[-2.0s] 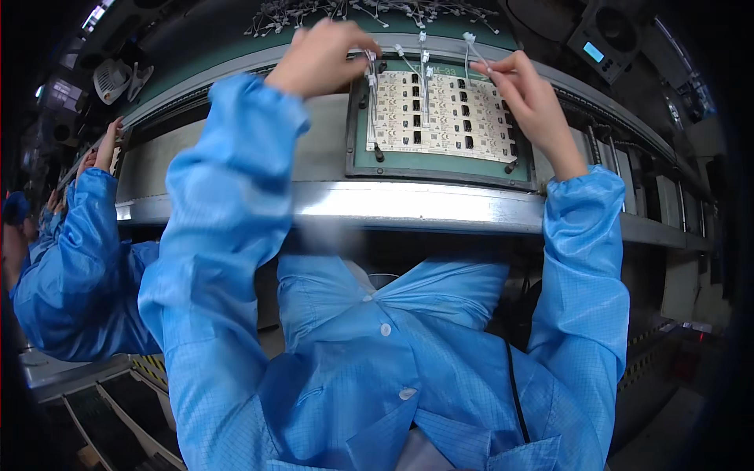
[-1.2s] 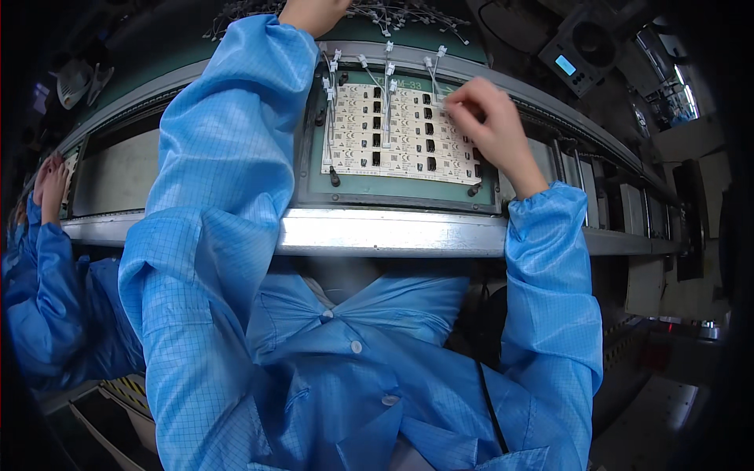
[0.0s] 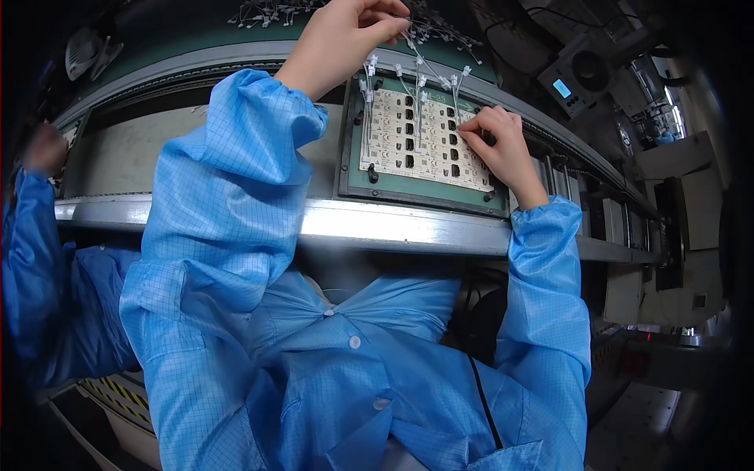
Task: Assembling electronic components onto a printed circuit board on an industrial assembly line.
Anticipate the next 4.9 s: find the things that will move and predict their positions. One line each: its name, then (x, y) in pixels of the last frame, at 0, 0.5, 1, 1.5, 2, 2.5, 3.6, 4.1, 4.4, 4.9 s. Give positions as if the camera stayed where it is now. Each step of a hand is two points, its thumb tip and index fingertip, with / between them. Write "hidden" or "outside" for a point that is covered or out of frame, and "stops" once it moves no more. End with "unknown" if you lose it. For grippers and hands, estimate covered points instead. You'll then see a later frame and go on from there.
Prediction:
short grey wire with white connector: (412, 46) (421, 31) hidden hidden hidden (486, 96) (466, 112) hidden hidden hidden
short grey wire with white connector: hidden hidden hidden hidden hidden hidden (423, 26) (439, 34) (425, 29) (498, 46)
left hand: (408, 26)/(408, 20) (402, 36)/(404, 28) (416, 132)/(421, 127) (403, 163)/(405, 161) (405, 171)/(407, 166) (381, 36)/(390, 29) (416, 27)/(414, 18) (437, 80)/(435, 73) (444, 78)/(443, 72) (477, 136)/(481, 133)
right hand: (465, 134)/(465, 132) (442, 58)/(441, 54) (428, 25)/(434, 24) (456, 1)/(465, 5) (537, 53)/(533, 54) (491, 129)/(487, 122) (465, 103)/(455, 94) (409, 53)/(425, 53) (421, 55)/(432, 54) (508, 51)/(511, 53)

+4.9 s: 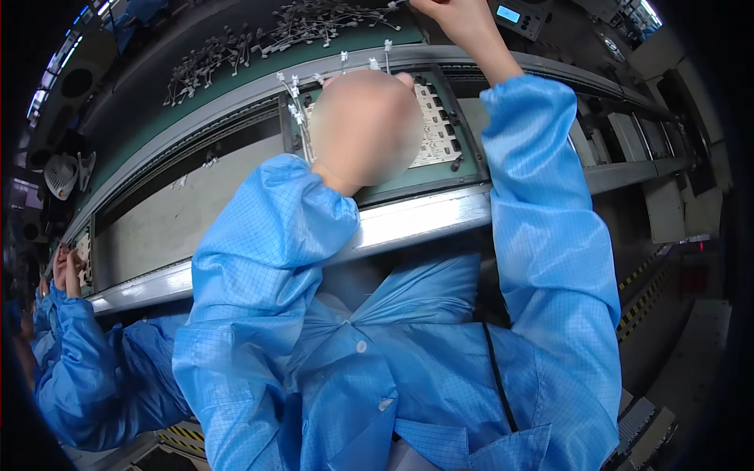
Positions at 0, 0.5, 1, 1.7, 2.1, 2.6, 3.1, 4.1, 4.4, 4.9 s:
short grey wire with white connector: (402, 2) hidden hidden (422, 36) (418, 110) (423, 113) (431, 124) stops
left hand: (408, 107)/(410, 102) (406, 134)/(405, 133) (406, 132)/(406, 129) (417, 148)/(414, 143) (370, 79)/(377, 70) (358, 116)/(362, 108) (351, 97)/(354, 91) (404, 68)/(408, 57) (409, 66)/(410, 56) (412, 68)/(420, 63)
right hand: (412, 2)/(419, 2) (429, 7)/(434, 6) (427, 8)/(431, 7) (447, 32)/(445, 27) (448, 145)/(446, 141) (452, 153)/(450, 150) (450, 125)/(449, 120) (465, 38)/(459, 39) (426, 59)/(426, 55) (432, 66)/(430, 67)

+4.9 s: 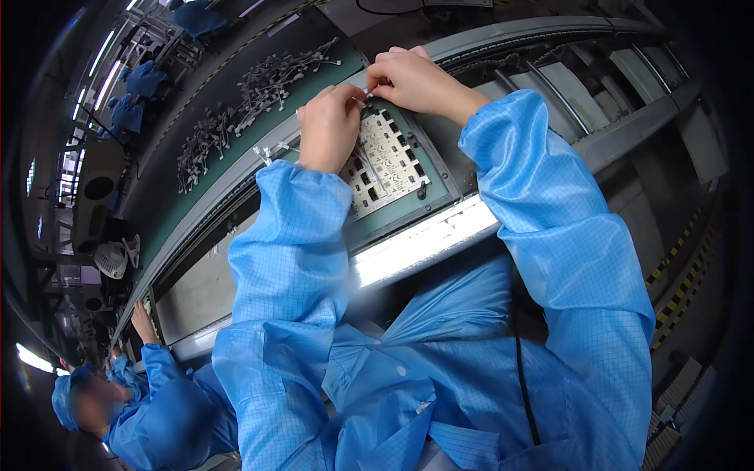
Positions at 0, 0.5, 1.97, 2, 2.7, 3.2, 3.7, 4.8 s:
left hand: (356, 103)/(363, 94) (343, 100)/(355, 94) (326, 113)/(315, 112) (325, 113)/(315, 111) (332, 120)/(336, 111) (313, 123)/(331, 101) (292, 120)/(289, 119) (317, 127)/(325, 110)
right hand: (378, 90)/(378, 91) (379, 96)/(373, 98) (384, 95)/(377, 97) (384, 95)/(377, 96) (384, 94)/(378, 95) (389, 87)/(374, 92) (387, 85)/(359, 84) (377, 110)/(344, 114)

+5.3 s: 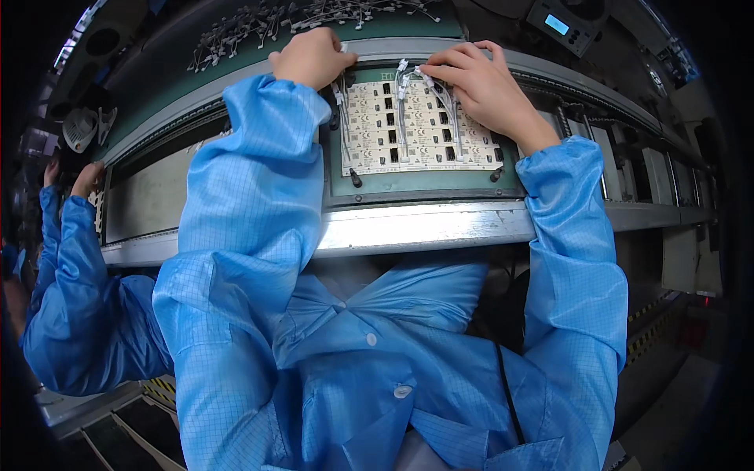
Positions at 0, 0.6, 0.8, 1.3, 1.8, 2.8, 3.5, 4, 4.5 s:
left hand: (341, 61)/(326, 53) (361, 57)/(360, 54) (368, 66)/(371, 60) (353, 69)/(367, 65) (354, 66)/(370, 60) (399, 75)/(415, 67) (390, 78)/(413, 65) (381, 74)/(402, 65) (386, 79)/(407, 69)
right hand: (455, 79)/(425, 69) (459, 79)/(426, 71) (455, 78)/(425, 71) (458, 75)/(428, 67) (457, 66)/(426, 44) (482, 53)/(454, 30) (494, 53)/(469, 33) (493, 54)/(467, 35) (462, 70)/(430, 63)

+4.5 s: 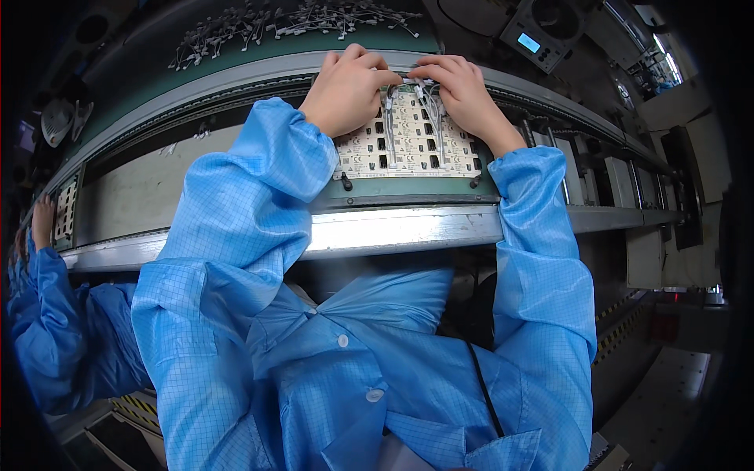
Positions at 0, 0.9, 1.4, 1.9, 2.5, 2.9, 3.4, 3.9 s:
left hand: (372, 88)/(392, 80) (357, 91)/(384, 87) (354, 94)/(382, 92) (361, 87)/(390, 78) (369, 92)/(394, 82) (365, 89)/(396, 75) (373, 76)/(391, 65) (389, 82)/(401, 76)
right hand: (442, 84)/(413, 76) (446, 81)/(413, 79) (447, 78)/(414, 73) (448, 79)/(418, 75) (448, 77)/(417, 77) (448, 78)/(416, 70) (443, 79)/(407, 57) (448, 75)/(433, 69)

